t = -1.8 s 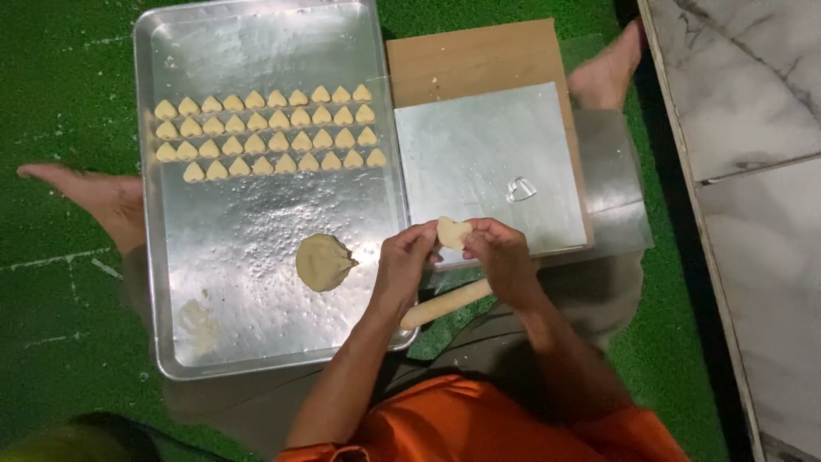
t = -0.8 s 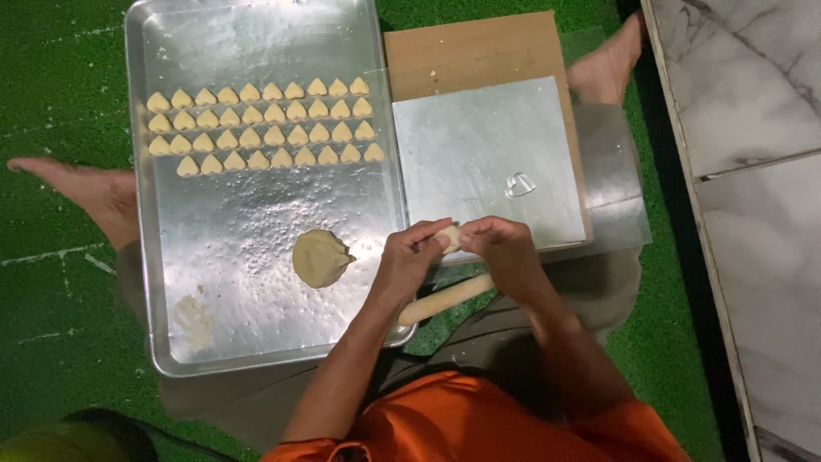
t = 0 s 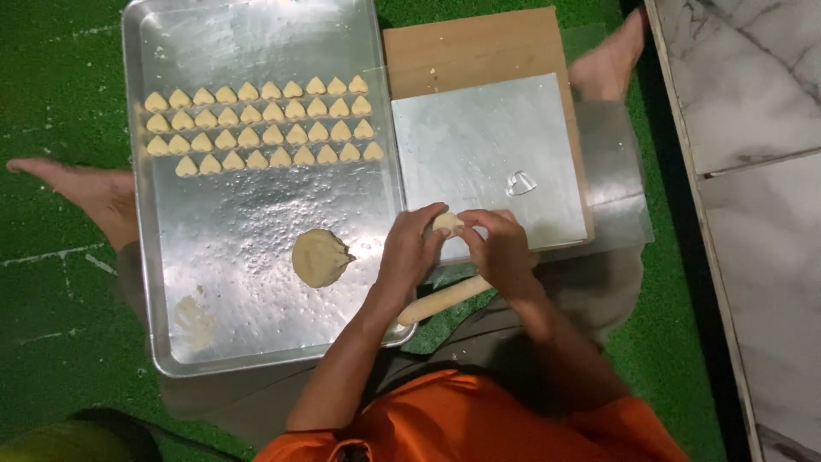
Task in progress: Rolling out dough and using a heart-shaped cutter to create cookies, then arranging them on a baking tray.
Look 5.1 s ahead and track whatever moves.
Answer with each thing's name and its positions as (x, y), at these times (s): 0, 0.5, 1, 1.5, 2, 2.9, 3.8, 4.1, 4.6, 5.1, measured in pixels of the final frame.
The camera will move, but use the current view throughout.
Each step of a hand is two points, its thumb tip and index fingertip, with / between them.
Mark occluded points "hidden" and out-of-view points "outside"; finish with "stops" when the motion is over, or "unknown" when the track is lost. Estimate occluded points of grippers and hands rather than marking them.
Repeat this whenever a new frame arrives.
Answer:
wooden rolling pin: (458, 293) (458, 293) (449, 299) (475, 246) (469, 235) (468, 189) (476, 232) (473, 212) (473, 201) (474, 191)
left hand: (448, 232)/(444, 205) (447, 283)/(445, 256) (380, 331)/(388, 301) (390, 253)/(382, 241) (382, 221)/(384, 205) (387, 133)/(364, 99) (396, 228)/(380, 195) (389, 189)/(375, 155) (393, 169)/(375, 134) (393, 144)/(371, 107)
right hand: (456, 231)/(458, 217) (501, 270)/(498, 277) (479, 326)/(480, 292) (507, 254)/(516, 232) (515, 223)/(511, 181) (510, 135)/(530, 92) (509, 223)/(520, 182) (513, 178)/(521, 135) (508, 164)/(529, 120) (509, 135)/(526, 94)

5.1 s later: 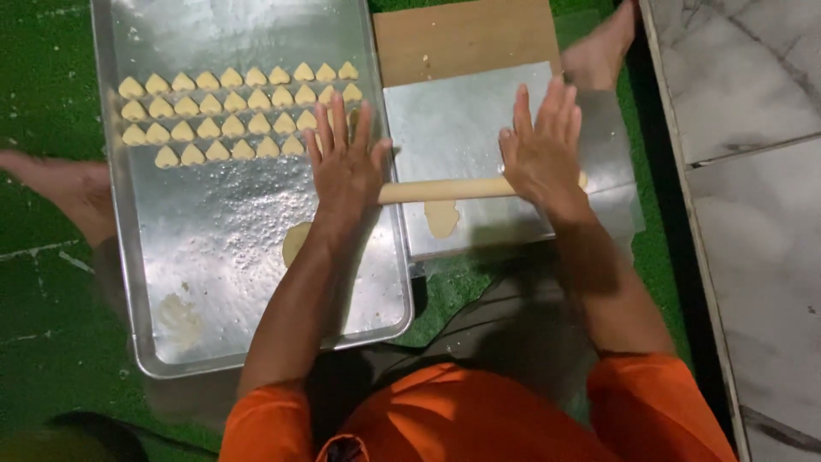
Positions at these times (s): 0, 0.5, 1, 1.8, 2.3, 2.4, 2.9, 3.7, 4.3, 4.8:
wooden rolling pin: (472, 189) (470, 228) (474, 224) (471, 211) (472, 187) (471, 193) (474, 244) (457, 297) stops
heart-shaped metal cookie cutter: (515, 161) (515, 161) (515, 161) (515, 161) (515, 161) (515, 161) (515, 161) (515, 161) (464, 228) (452, 242)
left hand: (389, 140)/(366, 103) (396, 232)/(377, 195) (400, 220)/(379, 181) (398, 188)/(376, 149) (395, 141)/(372, 105) (395, 151)/(375, 114) (408, 267)/(387, 221) (396, 329)/(402, 300) (415, 269)/(420, 239) (440, 241)/(440, 220)
right hand: (506, 132)/(523, 90) (504, 218)/(515, 178) (497, 214)/(516, 172) (493, 190)/(511, 144) (495, 136)/(517, 93) (491, 148)/(514, 102) (491, 263)/(511, 213) (519, 211)/(522, 198) (475, 223)/(467, 228) (460, 252)/(464, 220)

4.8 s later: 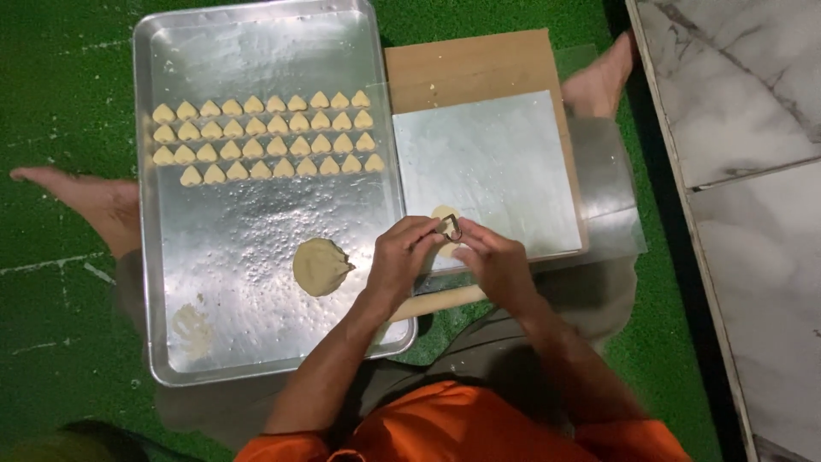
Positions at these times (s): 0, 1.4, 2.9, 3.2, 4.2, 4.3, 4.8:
left hand: (440, 239)/(440, 219) (440, 241)/(433, 218) (433, 229)/(438, 213) (431, 232)/(432, 219) (429, 233)/(431, 225) (432, 232)/(431, 225) (424, 224)/(429, 218)
right hand: (460, 252)/(464, 221) (457, 242)/(458, 225) (459, 216)/(454, 209) (462, 222)/(455, 221) (456, 234)/(453, 224) (455, 233)/(451, 222) (463, 218)/(460, 212)

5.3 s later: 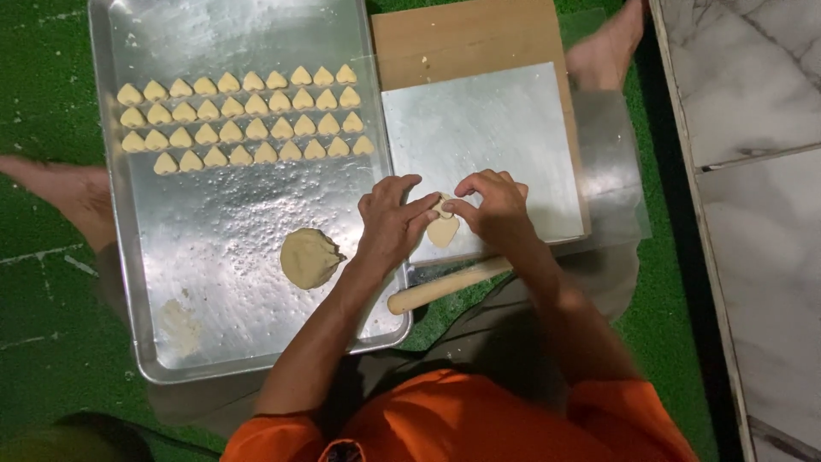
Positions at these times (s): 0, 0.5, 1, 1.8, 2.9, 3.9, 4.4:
heart-shaped metal cookie cutter: (443, 207) (444, 210) (446, 208) (441, 208) (457, 191) (496, 202) (490, 197)
left hand: (436, 212)/(441, 194) (441, 218)/(444, 198) (440, 214)/(445, 195) (439, 211)/(439, 192) (427, 217)/(421, 178) (423, 212)/(429, 197) (436, 191)/(441, 195)
right hand: (450, 206)/(458, 196) (455, 209)/(470, 192) (451, 202)/(469, 186) (443, 216)/(449, 196) (467, 202)/(468, 206) (502, 215)/(505, 211) (493, 209)/(497, 203)

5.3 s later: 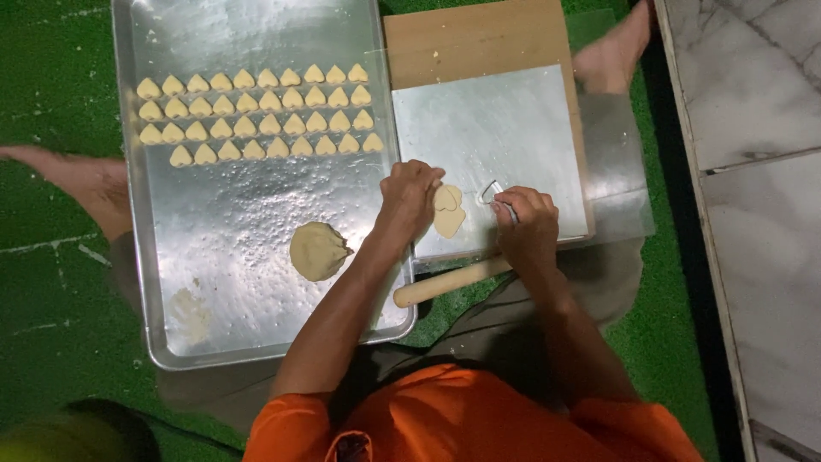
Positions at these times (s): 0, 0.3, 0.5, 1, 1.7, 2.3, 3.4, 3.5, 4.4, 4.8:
small piece of dough: (448, 212) (449, 212) (450, 215) (446, 227) (445, 226) (448, 231) (442, 246) stops
left hand: (437, 179)/(444, 179) (438, 184)/(444, 192) (446, 187)/(442, 198) (430, 249)/(433, 247) (436, 249)/(440, 247) (442, 256)/(450, 239) (428, 239)/(431, 231) (427, 237)/(431, 230) (440, 222)/(439, 184) (443, 224)/(441, 184)
right hand: (495, 201)/(498, 200) (493, 200)/(496, 200) (495, 198)/(497, 199) (500, 204)/(502, 196) (456, 229)/(451, 227) (475, 221)/(470, 217) (444, 222)/(453, 195) (443, 223)/(453, 196) (445, 225)/(453, 195) (447, 212)/(454, 191)

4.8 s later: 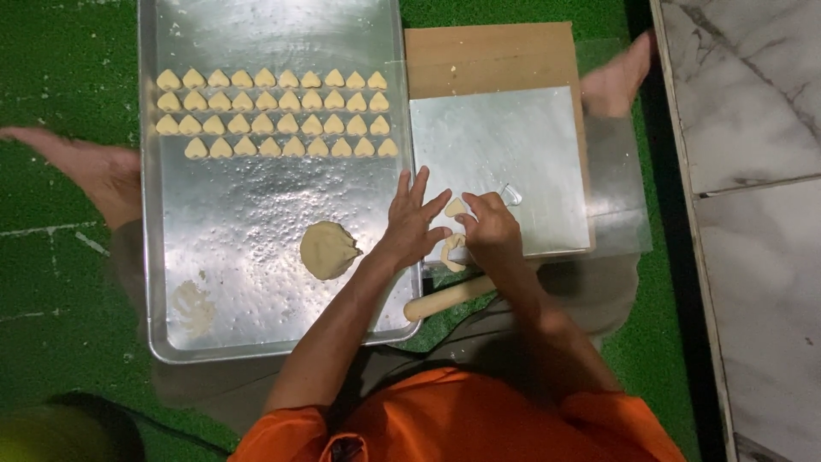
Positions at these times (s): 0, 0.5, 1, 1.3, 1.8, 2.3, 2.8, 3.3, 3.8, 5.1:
heart-shaped metal cookie cutter: (511, 195) (511, 195) (505, 198) (466, 206) (456, 206) (458, 207) stops
left hand: (451, 229)/(450, 191) (449, 228)/(454, 198) (453, 230)/(448, 193) (452, 226)/(449, 204) (453, 222)/(449, 205) (451, 219)/(452, 204) (451, 222)/(449, 207) (452, 220)/(447, 207) (449, 223)/(447, 204) (454, 235)/(447, 212)
right hand: (455, 218)/(463, 198) (454, 222)/(461, 198) (504, 207)/(505, 205) (462, 216)/(467, 215) (455, 216)/(466, 210) (456, 220)/(462, 205) (460, 223)/(461, 205) (459, 221)/(461, 205) (459, 223)/(464, 210) (455, 229)/(461, 216)

